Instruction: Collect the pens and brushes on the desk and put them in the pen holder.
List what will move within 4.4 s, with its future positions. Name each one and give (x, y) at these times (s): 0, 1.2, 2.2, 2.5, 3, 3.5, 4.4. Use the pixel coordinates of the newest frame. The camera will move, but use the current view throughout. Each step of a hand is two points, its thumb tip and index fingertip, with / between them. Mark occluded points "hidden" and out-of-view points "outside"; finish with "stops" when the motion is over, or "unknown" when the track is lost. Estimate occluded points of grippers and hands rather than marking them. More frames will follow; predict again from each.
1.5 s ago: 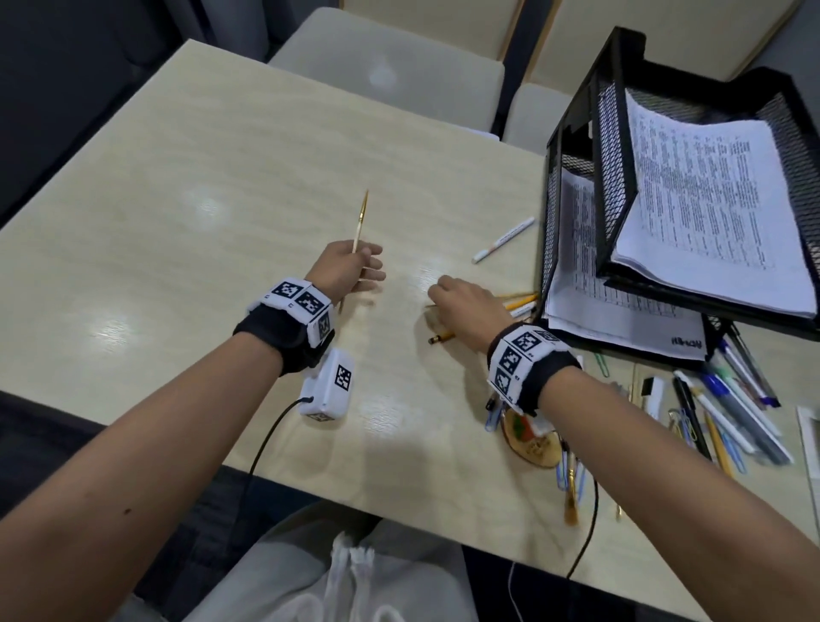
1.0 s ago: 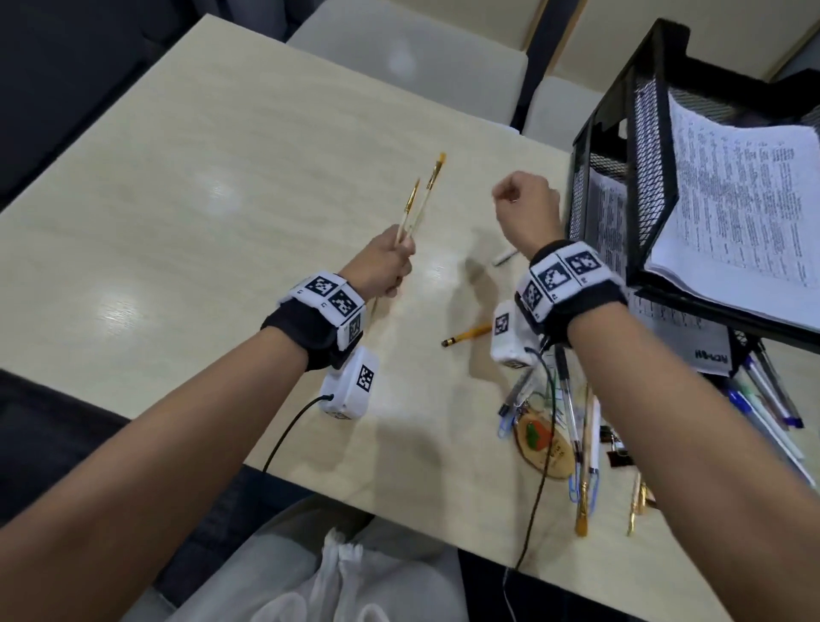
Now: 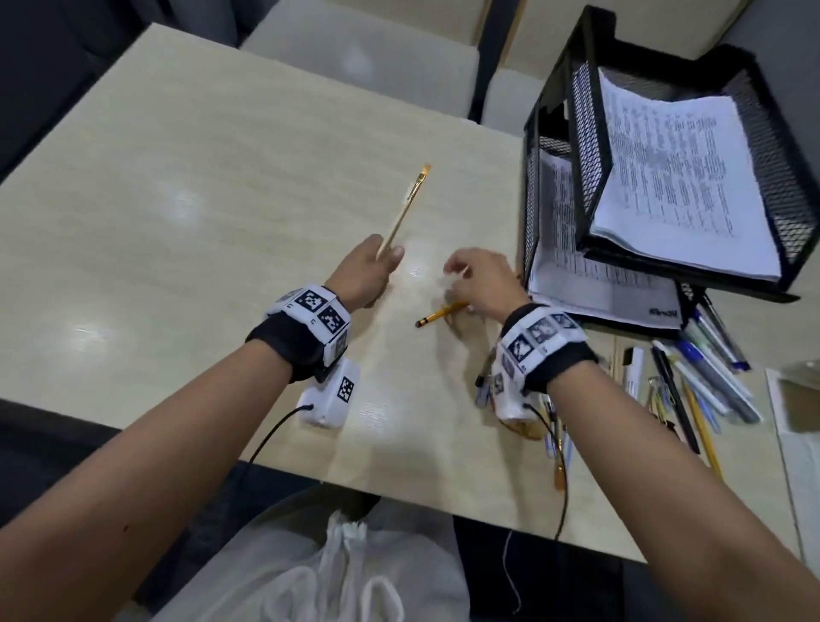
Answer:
thin gold-tipped paintbrush: (395, 228) (395, 247) outside outside outside outside outside
flat orange-bristled paintbrush: (402, 214) (402, 228) outside outside outside outside outside
slim white marker: hidden (407, 240) outside outside outside outside outside
yellow pencil: (445, 312) (399, 300) outside outside outside outside outside
left hand: (402, 244)/(388, 260) (408, 252)/(400, 281) outside outside outside outside outside
right hand: (456, 281)/(445, 273) (459, 318)/(459, 305) outside outside outside outside outside

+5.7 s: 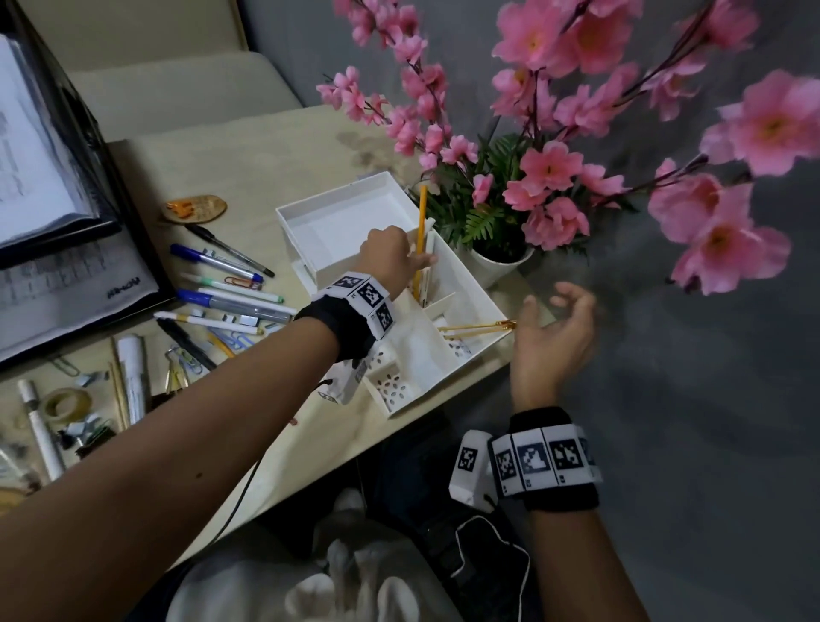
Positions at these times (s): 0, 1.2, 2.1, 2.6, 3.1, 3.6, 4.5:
yellow pencil: (420, 237) (403, 225) stops
grey marker with blue cap: (231, 305) (231, 305) (221, 306) (421, 232) (428, 272) stops
white pen with green cap: (233, 289) (233, 289) (222, 336) (325, 245) hidden hidden (410, 260)
plain white pen: hidden (154, 307) (135, 316) (297, 239) hidden hidden hidden
ballpoint pen with blue cap: (215, 263) (215, 263) (215, 263) (215, 263) (215, 263) (215, 263) (211, 298)
left hand: (438, 255)/(408, 267) (165, 284)/(173, 304) (144, 285)/(150, 296) (311, 225)/(321, 240) (420, 230)/(402, 239) (301, 214)/(301, 213) (176, 265)/(182, 288)
right hand: (528, 301)/(551, 287) (250, 316)/(238, 314) (232, 307)/(239, 302) (388, 243)/(424, 203) (432, 273)/(427, 240) (353, 215)/(341, 184) (222, 327)/(206, 327)

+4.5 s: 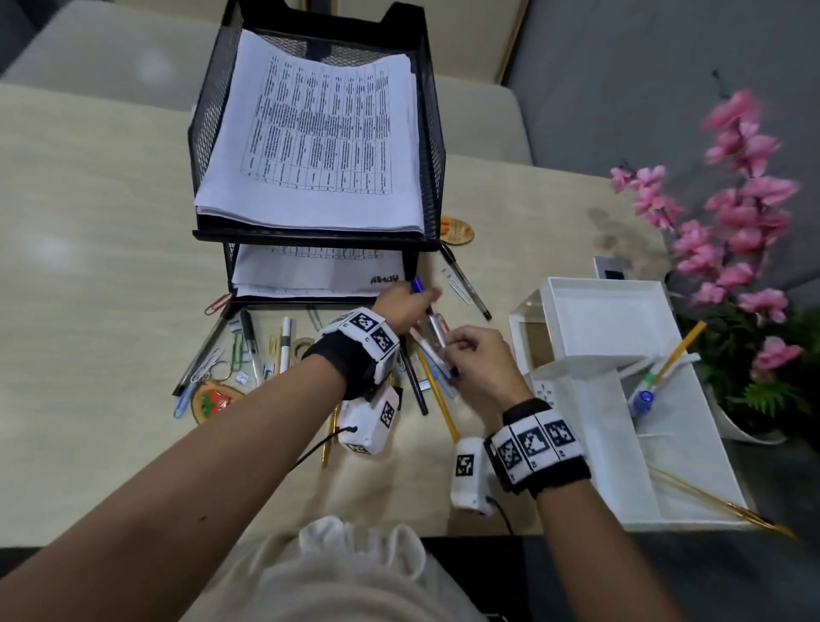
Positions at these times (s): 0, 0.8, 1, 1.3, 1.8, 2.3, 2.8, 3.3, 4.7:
ballpoint pen with blue cap: (428, 312) (417, 323) (416, 329) (455, 333) (699, 331) (728, 316) (690, 359) (680, 384) (666, 379)
black ballpoint pen: (465, 281) (433, 324) (425, 320) (443, 372) (712, 358) (744, 340) (694, 392) (673, 395) (659, 395)
yellow pencil: (438, 396) (438, 396) (449, 421) (460, 416) (783, 409) (719, 388) (763, 428) (755, 421) (659, 428)
white pen with yellow band: (429, 351) (429, 351) (429, 351) (429, 351) (429, 351) (429, 351) (429, 351) (429, 351) (333, 322)
black marker pen: (413, 378) (413, 378) (413, 378) (413, 378) (413, 378) (413, 378) (413, 378) (413, 378) (394, 363)
left hand: (439, 285)/(431, 305) (432, 283)/(442, 292) (432, 292)/(438, 302) (486, 308)/(479, 330) (733, 326)/(716, 322) (748, 294)/(747, 307) (722, 338)/(693, 334) (656, 379)/(687, 340) (353, 309)/(360, 329)
right hand: (445, 353)/(436, 348) (442, 366)/(434, 356) (449, 399)/(450, 395) (464, 443)/(475, 447) (729, 397)/(719, 398) (683, 385)/(682, 388) (712, 417)/(696, 421) (699, 409)/(699, 387) (415, 395)/(412, 388)

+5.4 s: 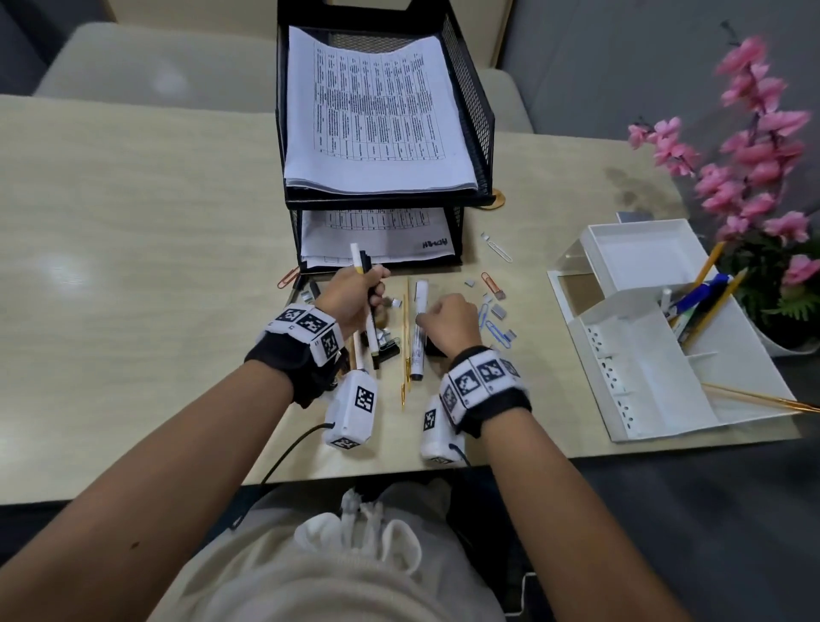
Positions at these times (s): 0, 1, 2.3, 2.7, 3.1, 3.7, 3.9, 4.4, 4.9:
white pen with yellow band: (364, 298) (732, 284) hidden hidden hidden hidden hidden hidden hidden
black marker pen: (372, 308) (719, 296) (702, 307) stops
thick white marker: (419, 330) (768, 303) (709, 315) stops
slender wooden paintbrush: (406, 344) (406, 344) (406, 316) (401, 300) (362, 302) (329, 317) (316, 314) (371, 304) (361, 281)
wide gold paintbrush: (350, 394) (350, 394) (350, 394) (350, 394) (350, 394) (350, 394) (340, 359) (382, 298) (367, 271)
fine wooden paintbrush: hidden hidden hidden (436, 372) (437, 333) hidden hidden hidden hidden
white marker with grey band: (357, 323) (357, 323) (357, 323) (357, 323) (357, 323) (357, 323) (357, 323) (357, 323) (387, 307)
large black binder clip: (458, 349) (458, 349) (458, 349) (467, 346) (473, 344) stops
left hand: (378, 266)/(389, 275) (733, 290)/(712, 281) (336, 326)/(340, 332) (376, 326)/(390, 280) (337, 310)/(342, 305) (309, 320)/(324, 316) (309, 314)/(307, 308) (353, 314)/(353, 316) (350, 298)/(352, 308)
right hand: (421, 318)/(427, 329) (780, 306)/(812, 257) (405, 349)/(413, 352) (422, 324)/(422, 326) (452, 373)/(457, 366) (362, 351)/(364, 350) (347, 386)/(360, 384) (379, 310)/(380, 293) (382, 344)/(392, 351)

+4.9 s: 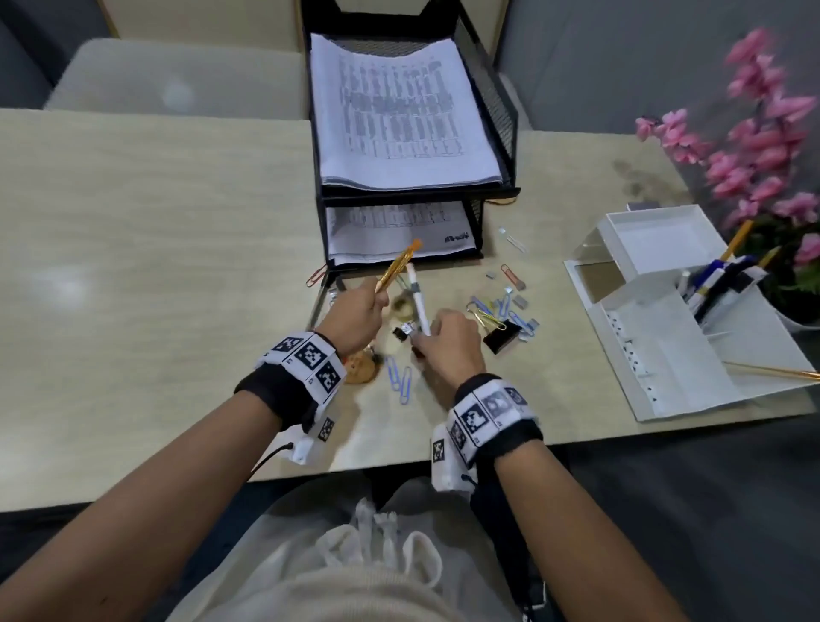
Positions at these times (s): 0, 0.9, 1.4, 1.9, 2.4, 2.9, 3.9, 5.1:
slender wooden paintbrush: (389, 276) (755, 307) outside (759, 360) (769, 355) stops
wide gold paintbrush: (398, 264) (770, 303) outside (755, 360) (786, 371) stops
white marker with grey band: (418, 299) (781, 282) hidden hidden hidden hidden hidden hidden
clear pen with dark cap: hidden hidden hidden hidden (314, 315) (314, 315) (360, 305) hidden
clear pen with black grip: (348, 308) (348, 308) (348, 308) (348, 308) (348, 308) (355, 312) (405, 299) hidden
left hand: (384, 291)/(385, 301) (735, 315)/(726, 326) (759, 307)/(788, 290) (718, 285)/(762, 255) (460, 294)/(459, 294) (286, 311)/(298, 318) (368, 269)/(371, 286) (682, 276)/(727, 238)
right hand: (415, 334)/(426, 340) (792, 289)/(786, 296) outside outside (497, 304)/(488, 298) (369, 343)/(374, 347) (395, 318)/(401, 319) (748, 300)/(786, 238)

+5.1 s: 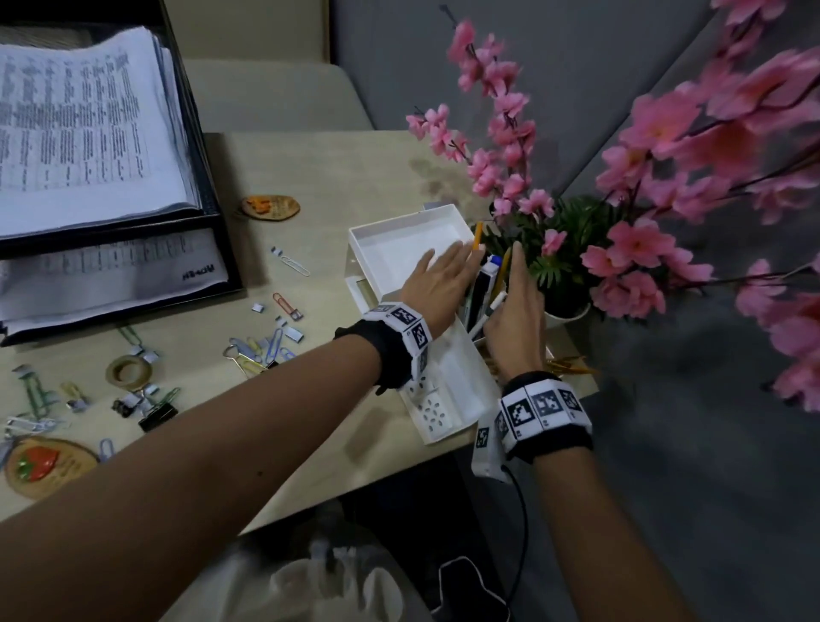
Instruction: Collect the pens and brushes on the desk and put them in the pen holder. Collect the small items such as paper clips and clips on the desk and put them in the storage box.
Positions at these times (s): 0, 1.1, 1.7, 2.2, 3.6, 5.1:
white paper clip: (292, 263) (288, 276) (193, 335) (151, 375) (204, 376) (164, 382)
orange-red paper clip: (286, 305) (286, 305) (201, 337) hidden (204, 381) hidden
yellow paper clip: hidden (258, 368) (258, 368) (258, 368) (250, 356) (183, 392)
blue paper clip: hidden (204, 355) (204, 355) (204, 355) (204, 355) (121, 390)
left hand: (444, 286)/(479, 242) (142, 312)/(167, 312) (189, 326)/(224, 334) (153, 354)/(147, 371) (198, 340)/(219, 349) (159, 339)/(173, 355)
right hand: (500, 305)/(520, 240) (302, 278)/(295, 282) (218, 330)/(216, 333) (254, 377)/(258, 384) (242, 373)/(234, 369) (249, 345)/(238, 357)

